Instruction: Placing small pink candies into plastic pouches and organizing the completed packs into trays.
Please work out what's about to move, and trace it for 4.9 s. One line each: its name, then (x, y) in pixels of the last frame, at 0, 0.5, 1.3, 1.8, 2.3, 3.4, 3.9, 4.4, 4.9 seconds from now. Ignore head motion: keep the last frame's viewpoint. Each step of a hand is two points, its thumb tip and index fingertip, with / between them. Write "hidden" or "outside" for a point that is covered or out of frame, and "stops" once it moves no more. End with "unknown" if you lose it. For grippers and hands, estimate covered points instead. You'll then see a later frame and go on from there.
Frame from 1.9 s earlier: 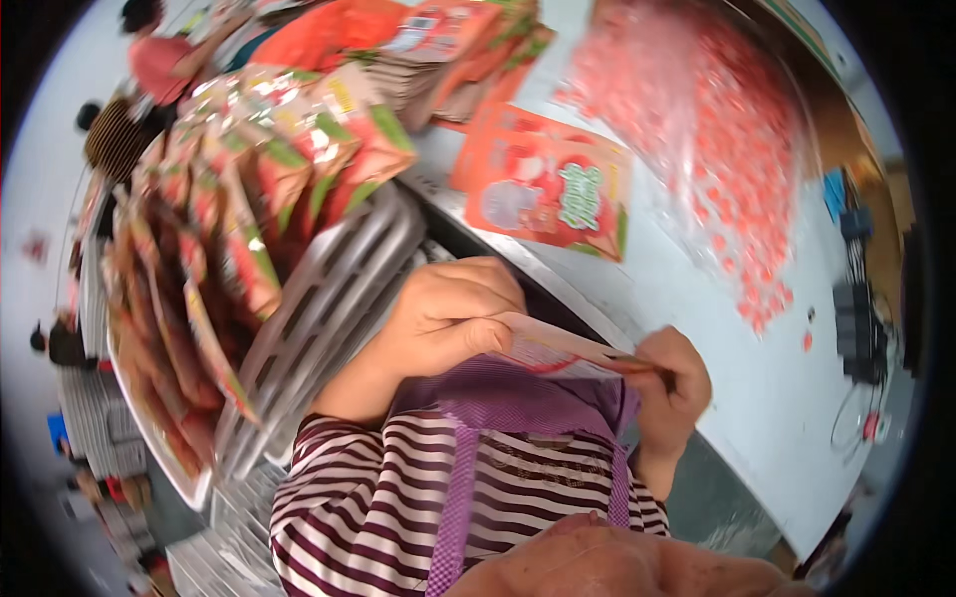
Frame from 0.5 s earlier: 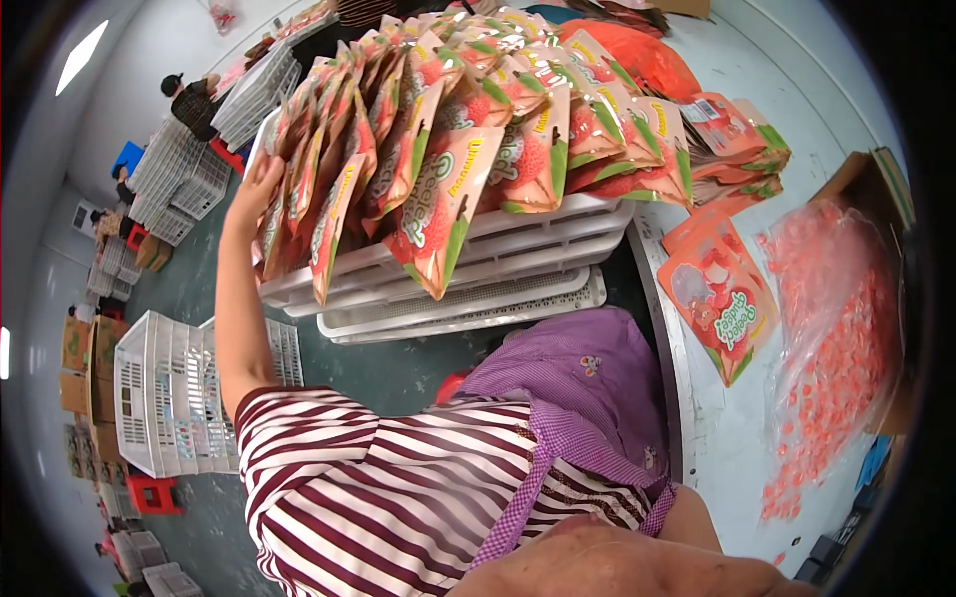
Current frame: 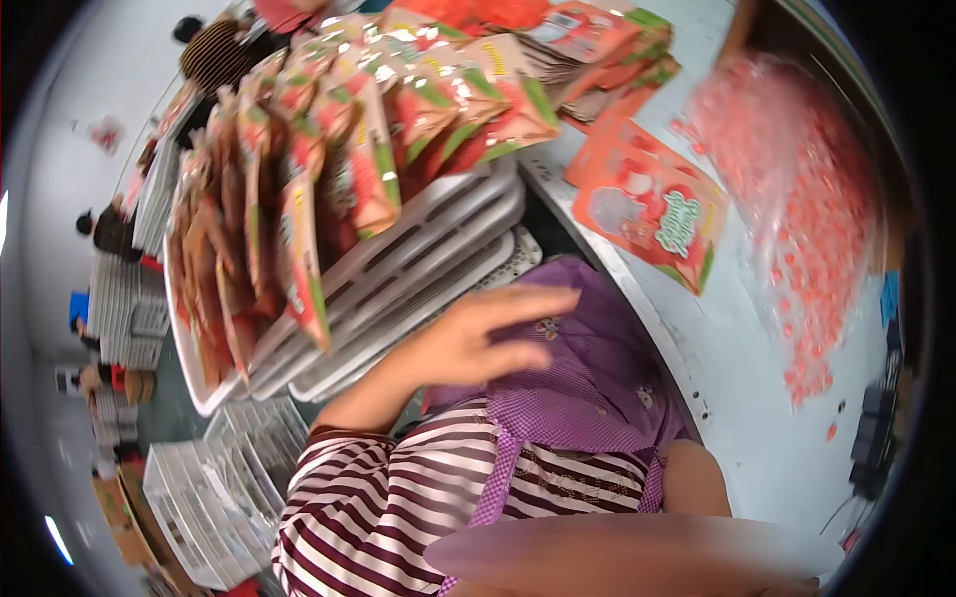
pink Peeled Fudge pouch: (653, 213) (640, 232) (634, 229) (620, 216) (606, 226) (644, 246) (635, 310) (635, 357) (675, 328)
left hand: (537, 361)/(560, 300) (630, 291)/(652, 259) (626, 280)/(640, 245) (647, 285)/(638, 286) (639, 293)/(621, 288) (627, 300)/(659, 297) (626, 333)/(647, 323) (600, 373)/(630, 364) (612, 358)/(631, 349)

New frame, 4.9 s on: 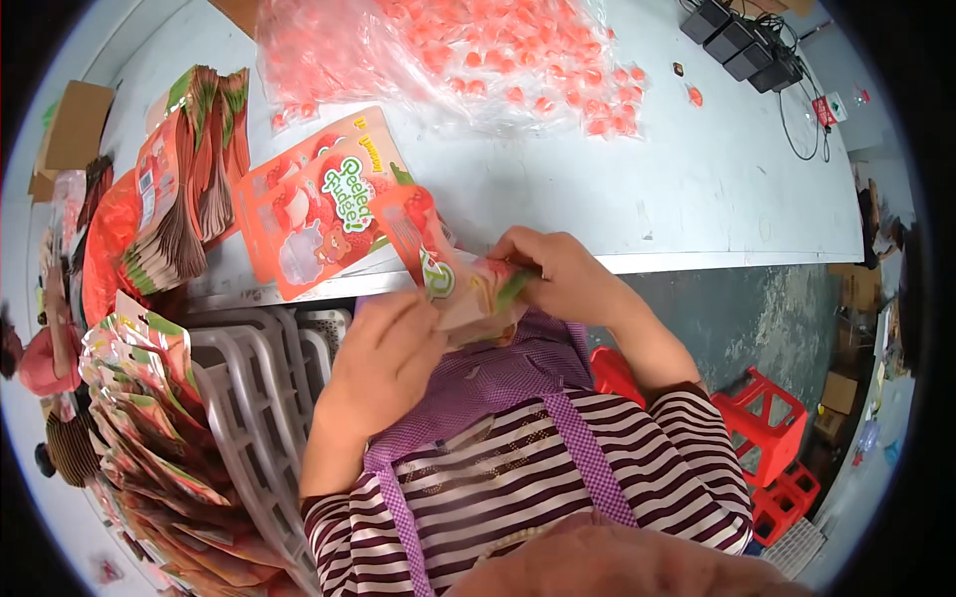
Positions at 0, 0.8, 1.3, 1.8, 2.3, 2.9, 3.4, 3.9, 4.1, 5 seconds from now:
pink Peeled Fudge pouch: (448, 272) (393, 188) (358, 185) (266, 236) (388, 219) stops
cluster of wrapped pink candies: hidden (582, 130) (561, 199) (561, 199) (561, 199) (561, 199) (561, 199) (531, 211) (493, 215) (491, 210)
left hand: (436, 353)/(436, 334) (369, 232)/(359, 243) (328, 259)/(315, 246) (242, 313)/(236, 302) (363, 252)/(345, 256) (372, 246)/(353, 255) stops
right hand: (516, 281)/(498, 259) (570, 151)/(574, 119) (615, 211)/(622, 181) (582, 237)/(595, 206) (615, 217)/(622, 194) (605, 130)/(602, 107) (598, 141)/(599, 125) (542, 203)/(549, 166) (498, 205)/(503, 163) (533, 139)/(529, 112)

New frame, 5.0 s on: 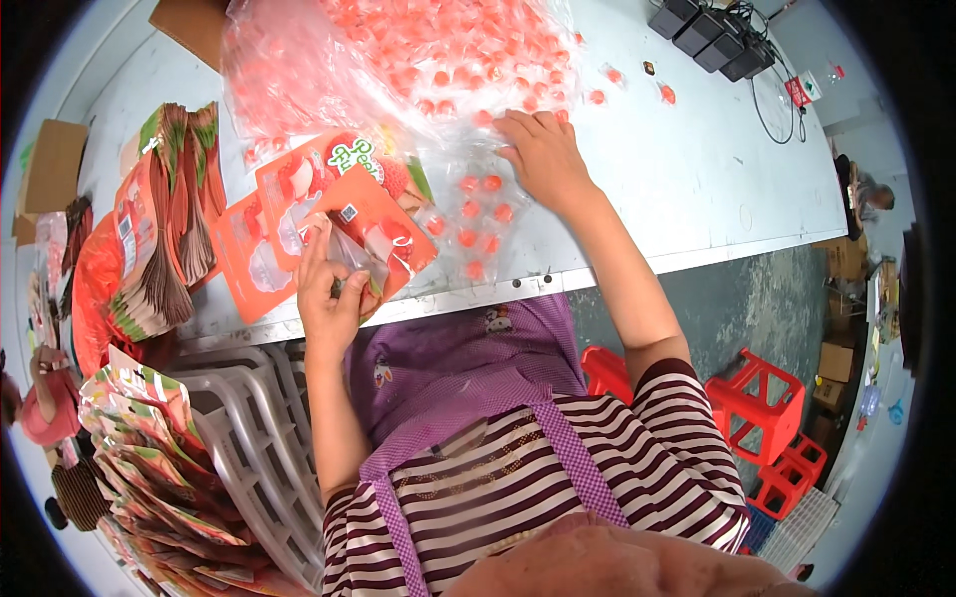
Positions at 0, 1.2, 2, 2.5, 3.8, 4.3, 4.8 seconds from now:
handful of wrapped pink candies: hidden (521, 209) (532, 202) (532, 202) (541, 206) (521, 201) (492, 202)
right hand: (506, 150)/(500, 122) (523, 182)/(517, 169) (541, 119)/(539, 92) (511, 137)/(511, 108) (558, 220)/(547, 167) (512, 256)/(492, 179) (490, 252)/(465, 197)

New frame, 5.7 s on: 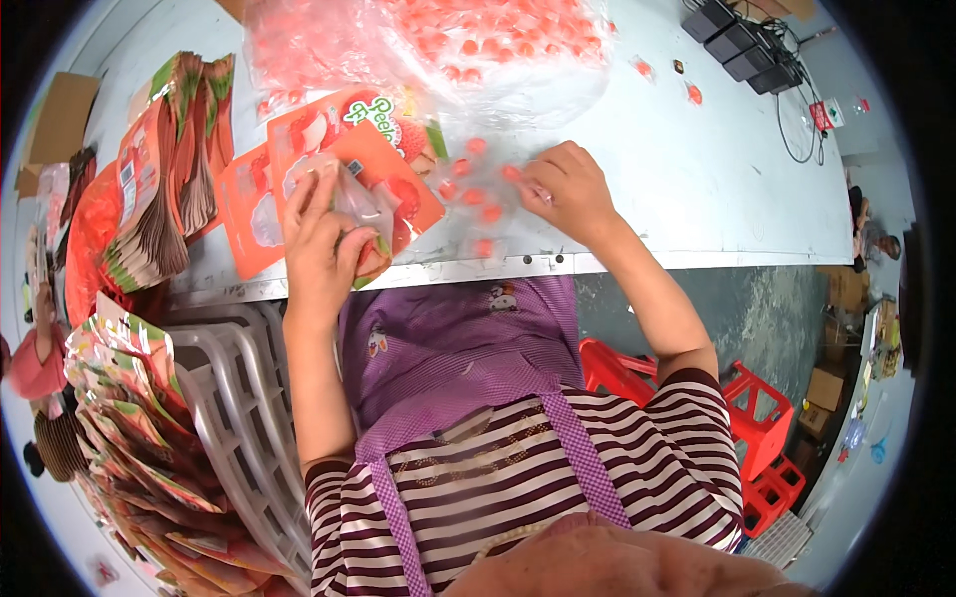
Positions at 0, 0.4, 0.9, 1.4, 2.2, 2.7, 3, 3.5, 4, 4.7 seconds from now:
pink Peeled Fudge pouch: (370, 197) (380, 200) (385, 189) (343, 192) (399, 263) (414, 305) (435, 354) (423, 358) (421, 346) (383, 231)
handful of wrapped pink candies: (530, 182) (589, 132) (537, 135) (544, 158) (567, 165) (567, 165) (567, 165) (567, 165) (567, 165) (550, 157)
left hand: (364, 229)/(346, 228) (387, 216)/(361, 217) (396, 207)/(366, 202) (371, 215)/(338, 211) (424, 317)/(388, 279) (401, 368)/(362, 324) (434, 382)/(404, 343) (406, 394)/(414, 371) (400, 403)/(377, 375) (408, 288)/(413, 263)
right hand: (528, 184)/(528, 177) (565, 123)/(568, 125) (521, 104)/(518, 103) (537, 163)/(545, 152) (469, 273)/(443, 276) (505, 327)/(478, 316) (488, 346)/(465, 337) (475, 360)/(458, 348) (494, 355)/(478, 343) (529, 195)/(535, 140)

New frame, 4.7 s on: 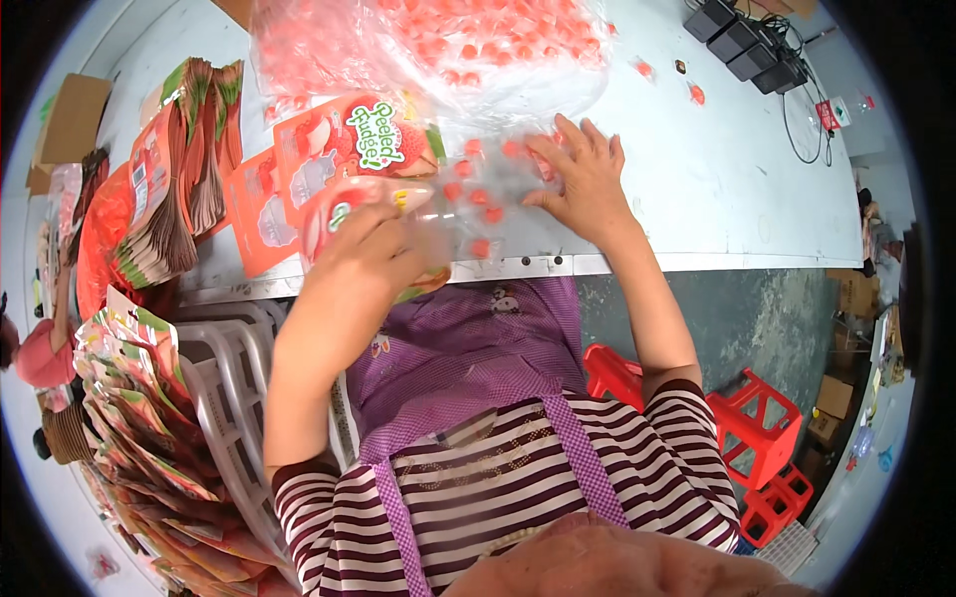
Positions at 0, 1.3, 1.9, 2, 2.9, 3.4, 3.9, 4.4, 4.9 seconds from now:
pink Peeled Fudge pouch: (381, 231) (387, 225) (393, 212) (393, 212) (422, 285) (426, 322) (437, 348) (410, 355) (369, 313)
handful of wrapped pink candies: (550, 158) (497, 158) (469, 184) (453, 187) (458, 226) (444, 271) (424, 338) (378, 328) (336, 318)
left hand: (405, 287)/(410, 263) (437, 241)/(438, 231) (451, 226)/(451, 214) (450, 220)/(441, 209) (437, 248)/(429, 227) (442, 318)/(432, 278) (388, 391)/(405, 361) (358, 377)/(382, 332) (321, 376)/(319, 332)
right hand: (531, 197)/(536, 142) (499, 123)/(483, 128) (508, 154)/(468, 148) (474, 171)/(447, 167) (525, 237)/(443, 206) (483, 408)/(467, 312) (478, 469)/(474, 392) (467, 497)/(383, 340) (438, 363)/(473, 330)

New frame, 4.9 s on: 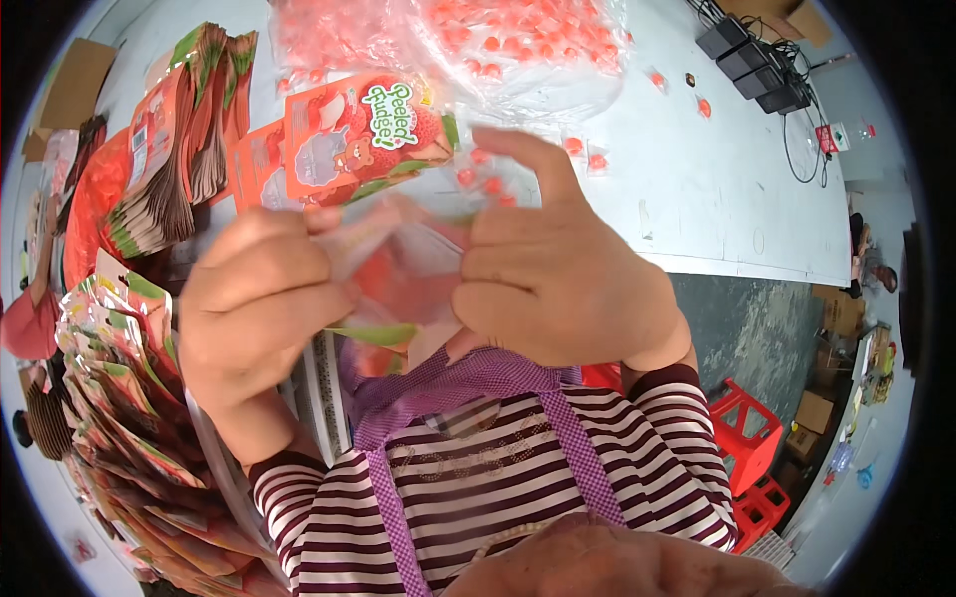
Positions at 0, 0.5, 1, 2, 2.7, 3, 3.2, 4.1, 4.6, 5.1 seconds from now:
pink Peeled Fudge pouch: (396, 284) (349, 213) (384, 171) (432, 156) (439, 169) (454, 167) (448, 162) (457, 166) (439, 167) (439, 181)
handful of wrapped pink candies: (376, 278) (323, 216) hidden hidden hidden hidden hidden hidden hidden hidden
cluster of wrapped pink candies: (482, 176) (474, 168) (485, 186) (537, 171) (583, 156) (551, 145) (532, 157) (513, 182) (470, 162) hidden
pair of wrapped pink candies: (586, 155) (586, 155) (586, 155) (586, 155) (586, 155) (586, 155) (586, 155) (586, 155) (554, 172) (509, 198)
left hand: (338, 349)/(342, 300) (323, 301)/(317, 253) (375, 215)/(396, 179) (444, 214)/(456, 185) (486, 230)/(488, 212) (507, 231)/(513, 216) (498, 220)/(518, 208) (476, 237)/(495, 219) (436, 237)/(456, 211) (467, 250)/(483, 233)
right hand: (462, 341)/(502, 307) (472, 244)/(466, 157) (466, 259)/(455, 180) (511, 199)/(526, 153) (551, 150)/(562, 140) (569, 113)/(567, 107) (549, 131)/(546, 122) (561, 233)/(507, 153) (573, 157)/(590, 135) (518, 203)/(526, 185)

